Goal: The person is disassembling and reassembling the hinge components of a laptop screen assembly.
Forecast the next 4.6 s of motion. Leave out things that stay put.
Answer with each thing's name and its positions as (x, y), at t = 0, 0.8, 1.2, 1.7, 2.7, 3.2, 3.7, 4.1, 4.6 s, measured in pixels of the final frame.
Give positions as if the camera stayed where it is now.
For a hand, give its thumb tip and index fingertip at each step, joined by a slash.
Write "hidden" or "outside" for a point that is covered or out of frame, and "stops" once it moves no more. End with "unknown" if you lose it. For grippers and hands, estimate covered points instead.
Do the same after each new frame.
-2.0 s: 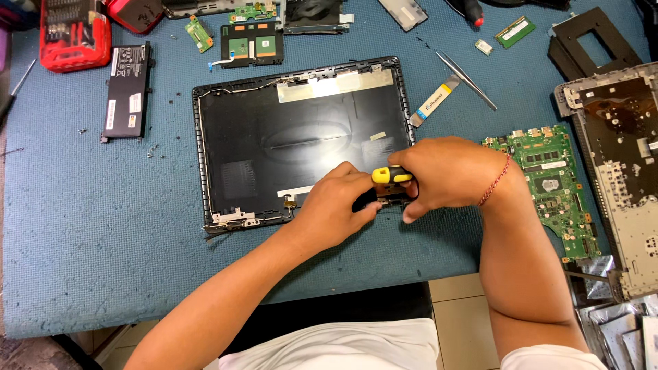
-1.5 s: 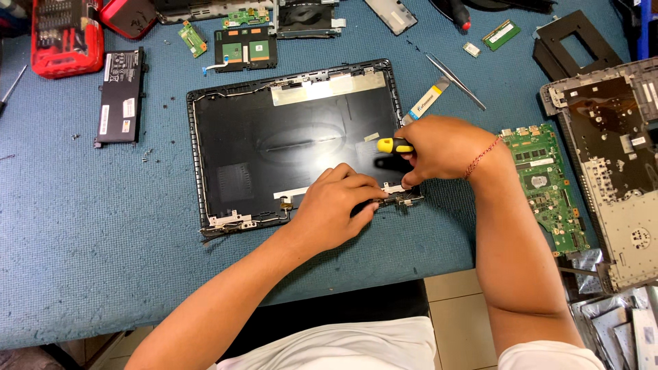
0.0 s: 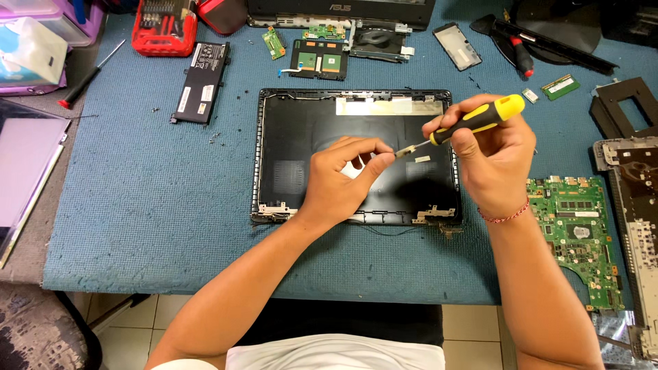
yellow and black screwdriver: (468, 122) (483, 131) (488, 137) (523, 102) (527, 103) (517, 181) (546, 209) (472, 229) (472, 231)
left hand: (392, 157)/(390, 159) (378, 153)/(385, 143) (384, 157)/(390, 132) (425, 239)/(436, 214) (427, 231)/(430, 215) (434, 231)/(432, 216) (414, 228)/(429, 207) (417, 223)/(425, 207) (415, 219)/(419, 218)
right hand: (458, 133)/(461, 110) (473, 139)/(492, 120) (476, 148)/(493, 125) (520, 105)/(530, 80) (521, 107)/(529, 81) (495, 186)/(515, 161) (533, 211)/(528, 192) (452, 228)/(460, 229) (450, 230)/(461, 230)

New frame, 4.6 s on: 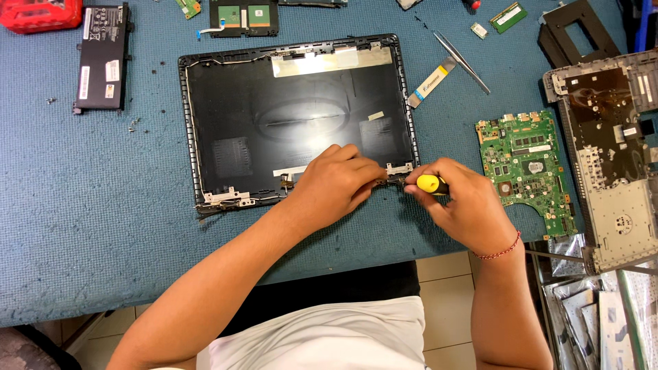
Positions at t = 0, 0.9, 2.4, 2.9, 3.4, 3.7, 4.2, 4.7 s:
yellow and black screwdriver: (433, 185) (467, 136) (507, 131) (501, 131) (490, 118) (464, 126) (458, 131) (441, 138)
right hand: (411, 187)/(422, 186) (454, 137)/(466, 116) (527, 125)/(513, 114) (521, 124)/(508, 115) (495, 114)/(494, 96) (456, 137)/(465, 106) (451, 140)/(458, 111) (427, 150)/(440, 119)

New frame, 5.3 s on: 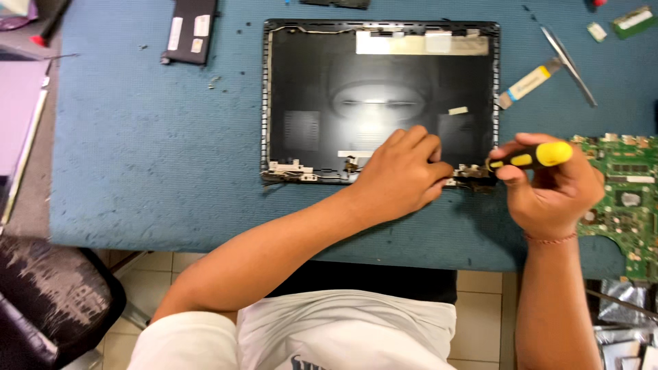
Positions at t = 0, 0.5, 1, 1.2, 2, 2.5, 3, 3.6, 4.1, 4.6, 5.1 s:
yellow and black screwdriver: (522, 158) (519, 161) (521, 162) (537, 158) (531, 166) (538, 153) (532, 153) (530, 156) (533, 147) (537, 154) (533, 156)
silver metal laptop hinge: (471, 175) (463, 173) (458, 174) (456, 170) hidden hidden hidden hidden hidden hidden hidden
left hand: (445, 181)/(440, 175) (439, 178)/(436, 175) (433, 168)/(433, 179) (435, 173)/(431, 173) (536, 182)/(551, 152) (540, 160)/(608, 146) (560, 173)/(618, 126) (528, 162)/(605, 145) (510, 150)/(603, 140) (551, 156)/(613, 122) (558, 184)/(603, 109)
right hand: (499, 165)/(520, 140) (507, 163)/(521, 140) (523, 161)/(519, 165) (500, 150)/(531, 144) (469, 152)/(526, 166) (503, 163)/(517, 167) (499, 168)/(523, 151) (499, 174)/(508, 161) (501, 168)/(513, 157) (496, 167)/(509, 149) (507, 163)/(530, 174)

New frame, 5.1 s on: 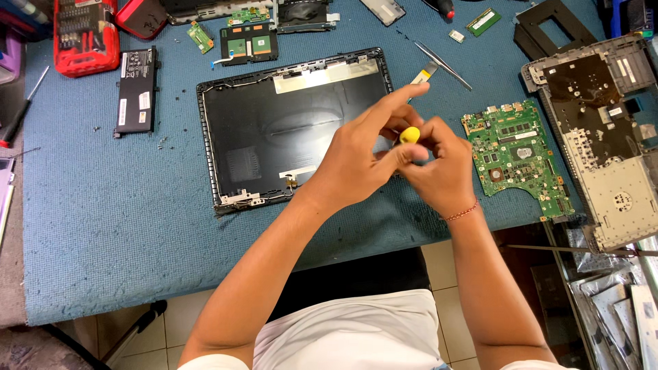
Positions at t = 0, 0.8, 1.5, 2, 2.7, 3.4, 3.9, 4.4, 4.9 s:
yellow and black screwdriver: (409, 137) (442, 153) (440, 177) (456, 166) (442, 169) (454, 166) (458, 170) (455, 182) (453, 180)
left hand: (422, 150)/(424, 90) (375, 165)/(381, 153) (369, 172)/(370, 173) (358, 163)/(362, 155) (363, 169)/(368, 164) (363, 166)/(364, 156) (369, 171)/(364, 160) (361, 172)/(362, 164) (359, 168)/(361, 162)
right hand: (404, 148)/(420, 152) (422, 159)/(439, 149) (415, 182)/(436, 179) (442, 168)/(469, 163) (422, 173)/(450, 165) (435, 169)/(464, 156) (442, 173)/(471, 161) (441, 185)/(471, 174) (439, 183)/(469, 172)

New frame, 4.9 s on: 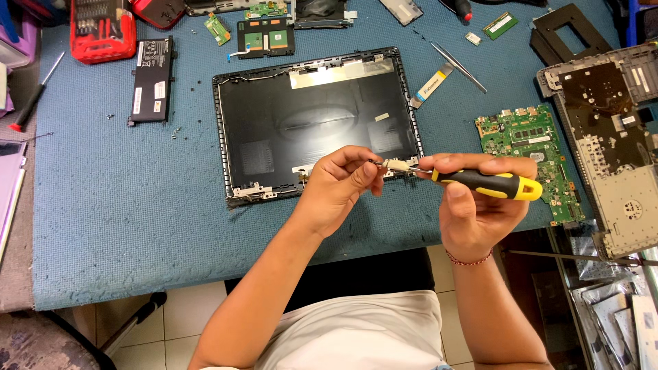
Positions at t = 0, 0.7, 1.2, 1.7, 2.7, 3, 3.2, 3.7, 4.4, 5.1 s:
yellow and black screwdriver: (471, 180) (453, 172) (461, 132) (424, 135) (416, 141) (411, 144) (419, 146) (413, 147) (410, 149) (416, 145)
left hand: (373, 165)/(375, 160) (365, 152)/(372, 147) (367, 159)/(371, 159) (376, 183)/(375, 177) (381, 172)/(384, 158) (421, 159)/(415, 121) (431, 147)/(435, 124) (429, 152)/(443, 115) (429, 162)/(437, 102) (432, 157)/(440, 103)
right hand: (457, 182)/(488, 172) (443, 173)/(469, 163) (449, 141)/(463, 119) (406, 144)/(421, 121) (396, 151)/(414, 132) (390, 148)/(414, 137) (399, 155)/(422, 147) (402, 164)/(403, 145) (399, 163)/(400, 150) (405, 159)/(405, 147)

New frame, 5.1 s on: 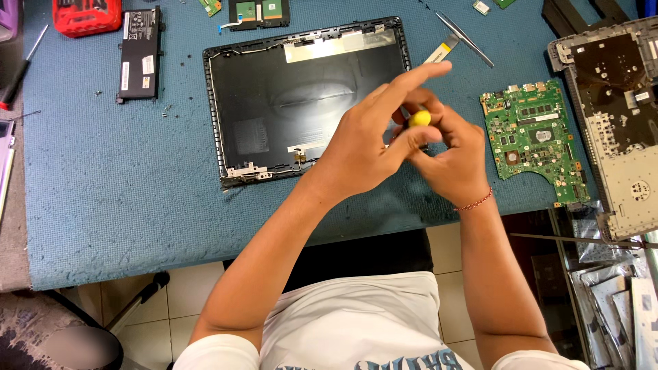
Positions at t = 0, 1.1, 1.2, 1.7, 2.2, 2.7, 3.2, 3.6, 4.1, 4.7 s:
yellow and black screwdriver: (418, 120) (431, 125) (445, 120) (454, 124) (470, 122) (475, 119) (478, 114) (437, 115) (420, 115) (414, 118)
left hand: (435, 132)/(445, 72) (407, 126)/(423, 93) (393, 138)/(409, 115) (392, 141)/(396, 135) (377, 124)/(375, 123) (378, 126)/(376, 123) (392, 143)/(380, 131) (365, 146)/(373, 140) (367, 164)/(366, 156) (406, 134)/(404, 100)
right hand: (406, 136)/(407, 124) (408, 134)/(423, 120) (415, 131)/(427, 115) (428, 133)/(439, 115) (455, 118)/(469, 105) (465, 117)/(474, 103) (469, 114)/(475, 97) (418, 119)/(429, 103) (401, 124)/(409, 107) (391, 128)/(408, 117)

